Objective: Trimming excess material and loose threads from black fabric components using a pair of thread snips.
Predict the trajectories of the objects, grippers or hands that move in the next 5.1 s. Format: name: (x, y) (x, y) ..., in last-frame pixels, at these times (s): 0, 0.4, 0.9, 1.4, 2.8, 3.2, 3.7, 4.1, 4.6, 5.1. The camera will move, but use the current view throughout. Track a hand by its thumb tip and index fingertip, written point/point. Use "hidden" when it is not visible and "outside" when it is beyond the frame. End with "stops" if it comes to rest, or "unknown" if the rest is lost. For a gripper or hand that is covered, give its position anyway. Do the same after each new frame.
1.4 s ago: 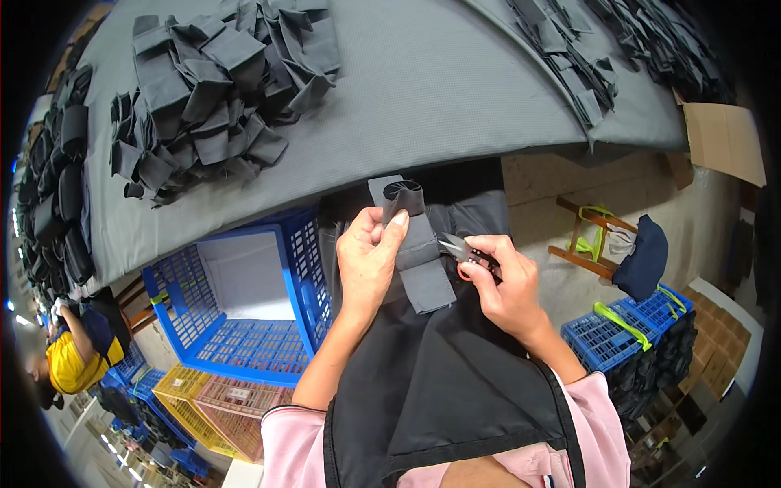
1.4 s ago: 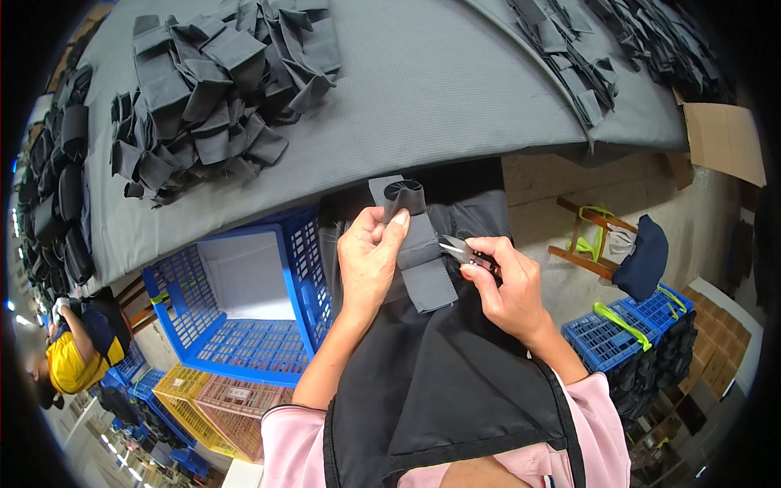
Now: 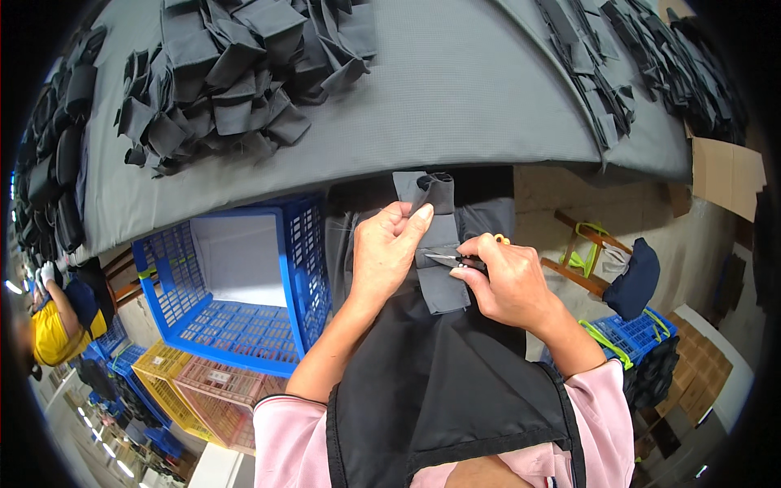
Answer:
black thread snips with orange cord: (461, 261) (458, 263) (470, 262) (452, 265) (454, 271) (453, 272) (506, 286) (522, 237) (538, 209) (536, 198)
dark grey looped fabric strip: (436, 240) (434, 241) (431, 240) (437, 244) (440, 243) (442, 245) (441, 249) (453, 217) (460, 214) (366, 68)
left hand: (427, 207)/(424, 218) (425, 210)/(419, 226) (422, 207)/(417, 225) (429, 213)/(424, 227) (433, 215)/(425, 226) (435, 218)/(427, 229) (421, 209)/(442, 210) (422, 182)/(449, 186) (428, 188)/(446, 189) (328, 144)/(369, 120)
right hand: (456, 270)/(469, 254) (452, 273)/(465, 256) (464, 270)/(476, 253) (450, 273)/(458, 256) (454, 278)/(461, 264) (452, 280)/(459, 266) (493, 295)/(510, 276) (491, 234)/(490, 220) (515, 225)/(519, 235) (517, 193)/(494, 193)

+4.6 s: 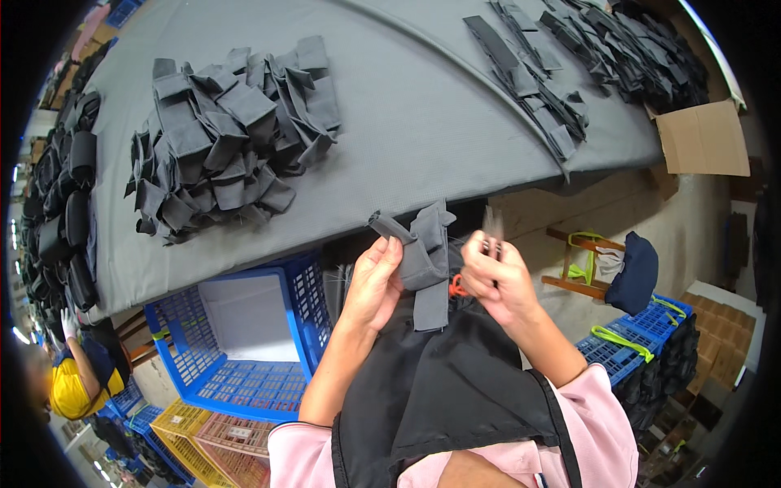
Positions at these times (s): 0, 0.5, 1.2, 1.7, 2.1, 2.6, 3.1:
black thread snips with orange cord: (492, 238) (495, 226) (525, 126) (511, 77) (474, 162) (461, 169) (472, 203)
dark grey looped fabric strip: (425, 256) (310, 165) (223, 92) (238, 52) hidden hidden hidden
dark grey looped fabric strip: (515, 78) (515, 78) (515, 78) (494, 55) (437, 127) (429, 163) (441, 217)
left hand: (395, 238)/(413, 236) (295, 226)/(325, 199) (217, 129)/(223, 114) (271, 141)/(277, 89) (451, 135)/(432, 113) (438, 190)/(412, 146) (418, 202)/(425, 214)
right hand: (472, 257)/(479, 264) (475, 226)/(457, 231) (508, 120)/(496, 124) (495, 74)/(510, 57) (453, 172)/(450, 144) (437, 182)/(440, 154) (464, 214)/(452, 202)

